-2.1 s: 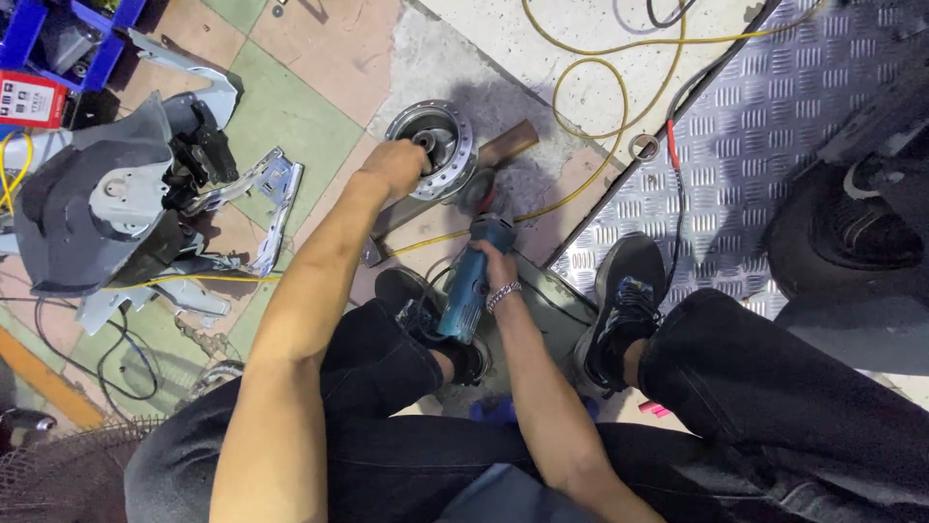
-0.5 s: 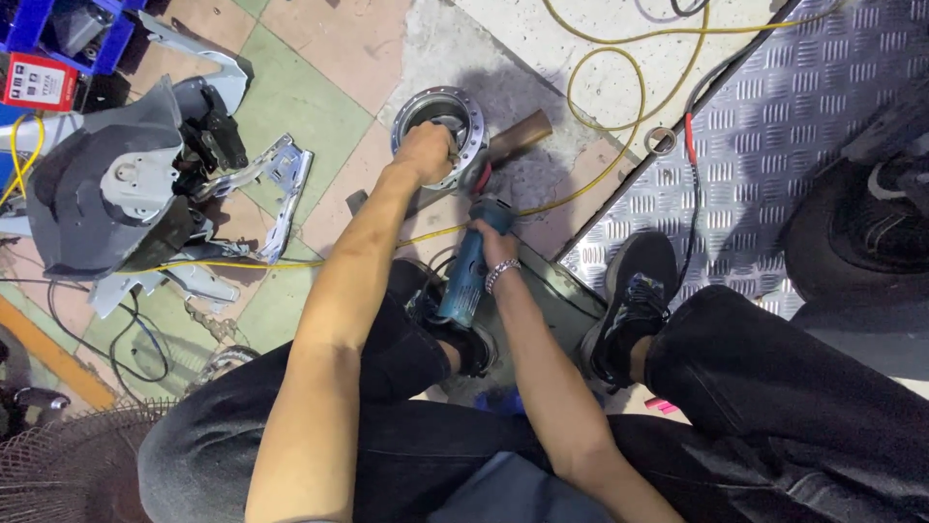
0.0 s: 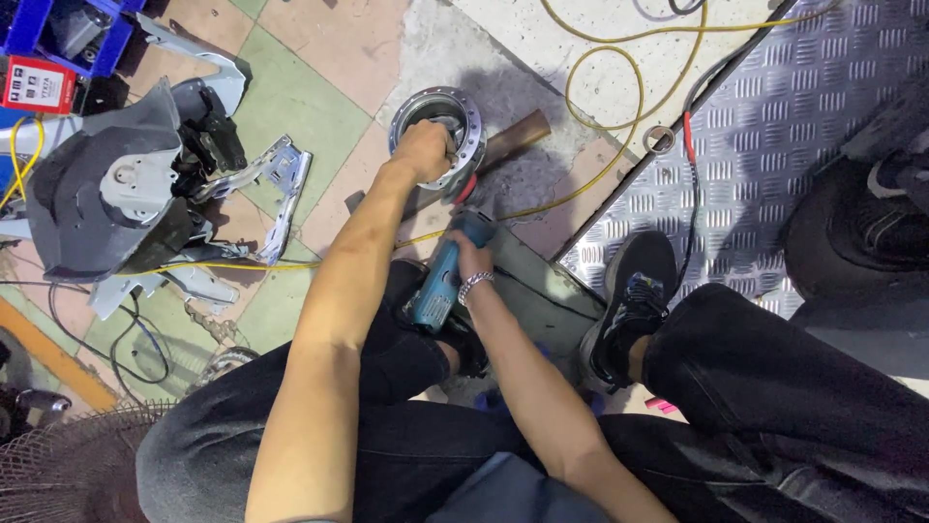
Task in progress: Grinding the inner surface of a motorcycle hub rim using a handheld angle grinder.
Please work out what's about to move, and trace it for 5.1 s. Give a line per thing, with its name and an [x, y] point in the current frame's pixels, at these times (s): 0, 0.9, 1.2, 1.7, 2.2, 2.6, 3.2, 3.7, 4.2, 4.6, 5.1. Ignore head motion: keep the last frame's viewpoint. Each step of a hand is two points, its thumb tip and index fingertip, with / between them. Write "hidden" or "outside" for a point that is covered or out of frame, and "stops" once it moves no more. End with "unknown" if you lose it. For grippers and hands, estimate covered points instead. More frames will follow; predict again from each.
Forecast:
teal angle grinder with red brush: [451, 261] [457, 260] [450, 268] [454, 269] [444, 276] [466, 263] [475, 257] [465, 258] [453, 263] [465, 264] [468, 262]
right hand: [440, 235]/[460, 245] [449, 227]/[467, 240] [438, 242]/[459, 251] [444, 242]/[460, 252] [429, 252]/[448, 261] [461, 231]/[474, 244] [467, 230]/[479, 240] [462, 227]/[477, 240] [450, 226]/[470, 245] [457, 235]/[478, 248] [459, 234]/[482, 246]

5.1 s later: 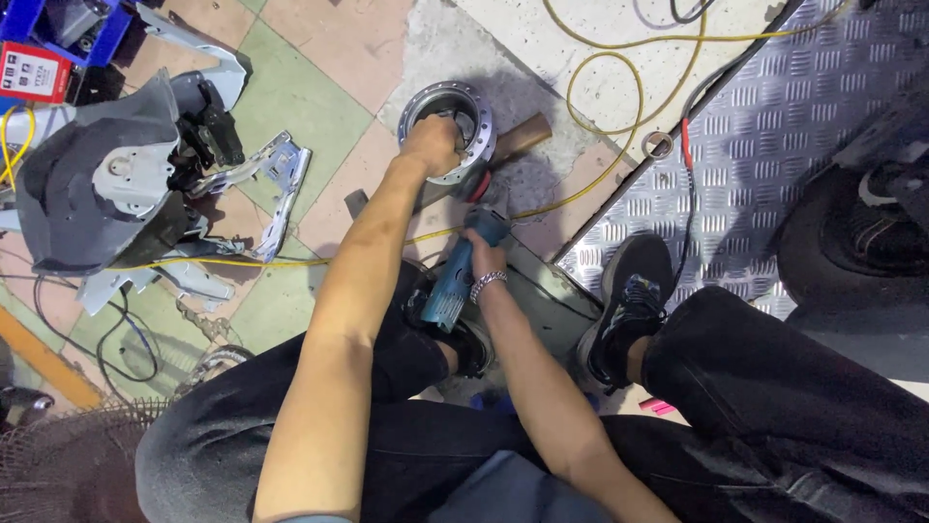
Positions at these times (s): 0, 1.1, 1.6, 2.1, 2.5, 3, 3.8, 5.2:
silver motorcycle wheel hub: [447, 131] [448, 128] [448, 132] [448, 123] [453, 127] [456, 126] [443, 125] [455, 111]
teal angle grinder with red brush: [466, 261] [434, 254] [434, 248] [461, 269] [478, 261] [473, 269] outside [521, 161]
left hand: [459, 153]/[452, 147] [466, 151]/[459, 143] [469, 156]/[457, 149] [465, 149]/[458, 142] [468, 149]/[462, 142] [466, 150]/[461, 145] [418, 115]/[424, 118] [431, 112]/[442, 111]
right hand: [458, 233]/[480, 245] [434, 221]/[447, 239] [430, 217]/[443, 238] [459, 239]/[468, 257] [468, 234]/[486, 245] [461, 243]/[483, 254] [635, 43]/outside [529, 194]/[540, 144]

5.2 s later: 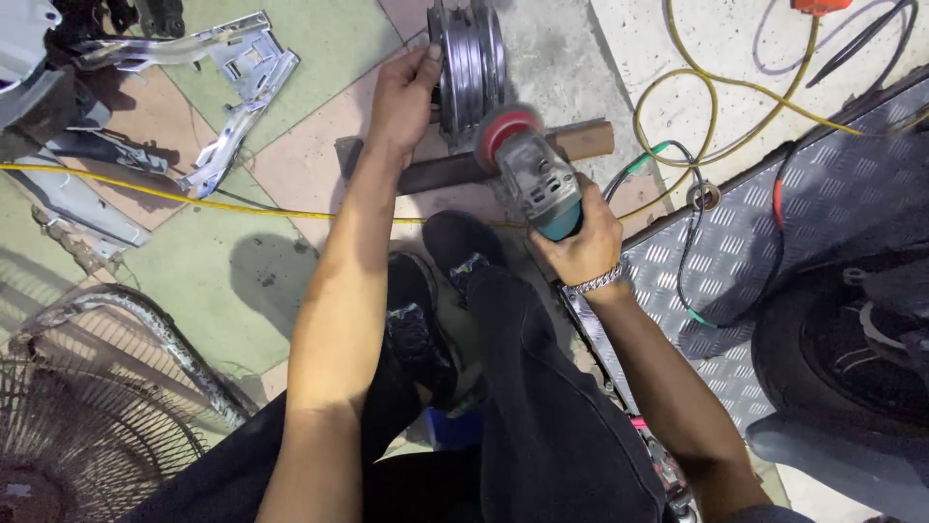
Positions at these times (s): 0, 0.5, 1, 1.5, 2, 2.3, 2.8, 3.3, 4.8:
silver motorcycle wheel hub: [469, 65] [462, 66] [468, 79] [479, 94] [471, 95] [476, 92] [477, 95] [476, 106] [558, 85]
teal angle grinder with red brush: [540, 182] [546, 170] [561, 161] [590, 164] [587, 184] [551, 204] [555, 190] [584, 189] [634, 256]
left hand: [436, 54]/[445, 51] [438, 75]/[451, 77] [440, 81]/[460, 92] [474, 120]/[484, 115] [445, 98]/[463, 101] [445, 89]/[462, 91] [455, 100]/[470, 107] [449, 122]/[462, 123] [516, 94]/[500, 61]
right hand: [536, 226]/[575, 174] [542, 216]/[582, 172] [550, 213]/[592, 164] [565, 209]/[613, 167] [562, 233]/[608, 194] [539, 252]/[579, 203] [551, 244]/[587, 196] [567, 241]/[612, 192] [600, 293]/[647, 271]

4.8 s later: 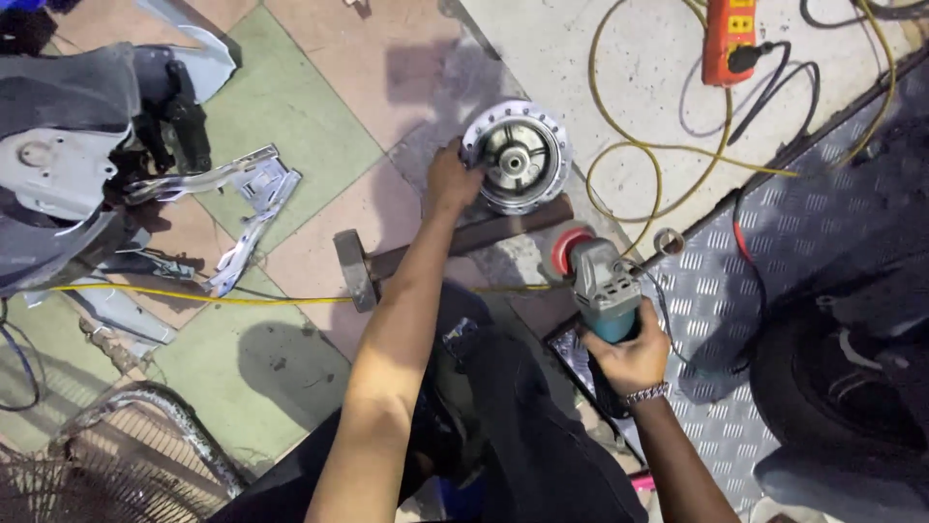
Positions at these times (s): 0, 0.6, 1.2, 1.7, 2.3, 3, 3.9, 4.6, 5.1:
silver motorcycle wheel hub: [515, 157] [457, 169] [456, 164] [487, 177] [480, 174] [474, 186] stops
teal angle grinder with red brush: [604, 291] [593, 276] [604, 273] [601, 262] [585, 250] [569, 259] [545, 262] [544, 243] [547, 217]
left hand: [482, 168]/[464, 144] [429, 177]/[417, 130] [488, 203]/[485, 196] [502, 216]/[483, 193] [485, 219]/[475, 191] [466, 189]/[463, 174] [454, 182]/[467, 178] stops
right hand: [580, 328]/[617, 302] [566, 312]/[605, 287] [567, 304]/[610, 280] [566, 300]/[613, 268] [572, 296]/[598, 265] [562, 304]/[588, 266] [543, 308]/[573, 261] [541, 288]/[571, 246] [544, 263]/[575, 213]

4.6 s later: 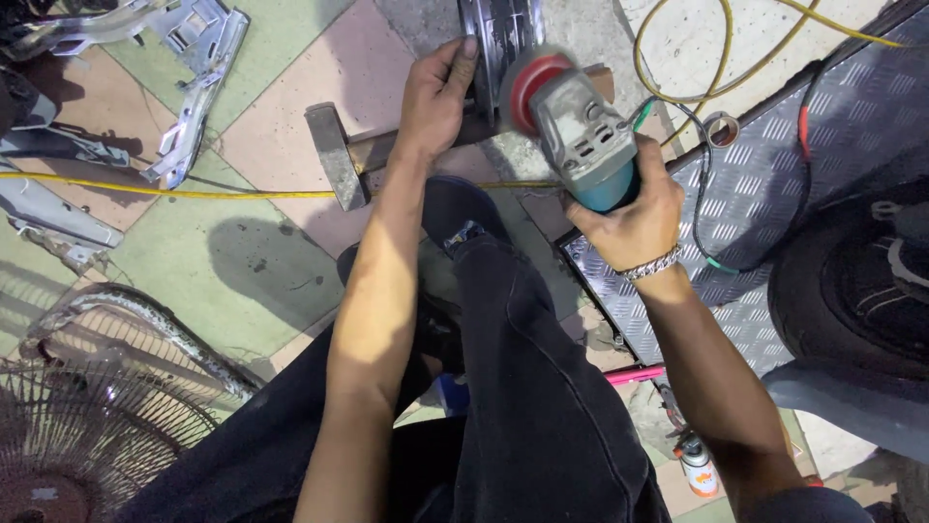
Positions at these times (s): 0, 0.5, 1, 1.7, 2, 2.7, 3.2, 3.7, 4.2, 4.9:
teal angle grinder with red brush: [584, 138] [596, 101] [593, 143] [631, 153] [606, 150] [584, 145] [583, 145] [594, 136] stops
left hand: [473, 49]/[489, 40] [477, 48]/[493, 37] [473, 49]/[484, 34] [459, 31]/[453, 2] [492, 0]/[486, 0] [506, 9]/outside [504, 9]/[503, 2] [495, 11]/[495, 16] [503, 16]/[508, 5] [495, 10]/[497, 12]
right hand: [571, 197]/[620, 145] [581, 165]/[636, 97] [586, 201]/[630, 145] [612, 209]/[659, 160] [600, 202]/[645, 152] [585, 201]/[623, 136] [582, 200]/[621, 140] [590, 196]/[625, 138] [593, 201]/[623, 144] [594, 192]/[627, 134]

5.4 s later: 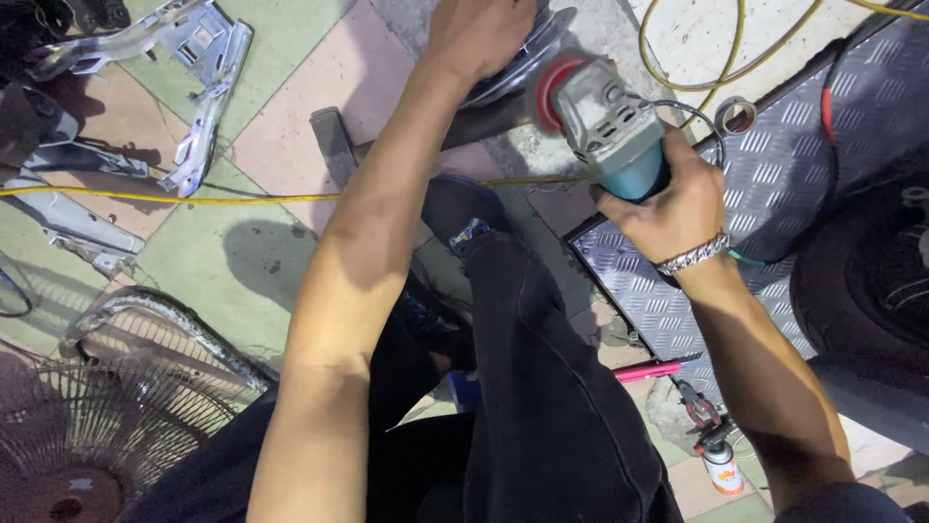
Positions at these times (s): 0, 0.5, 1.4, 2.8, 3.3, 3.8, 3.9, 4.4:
silver motorcycle wheel hub: [524, 44] [533, 37] [516, 52] [509, 58] [502, 64] [509, 54] stops
teal angle grinder with red brush: [610, 128] [622, 131] [606, 122] [634, 104] [639, 132] [587, 145] [586, 144] [599, 129]
right hand: [591, 189]/[641, 139] [604, 190]/[656, 135] [589, 186]/[639, 127] [641, 170]/[675, 99] [631, 196]/[673, 136] [599, 202]/[635, 130] [601, 200]/[636, 128] [607, 189]/[646, 121]

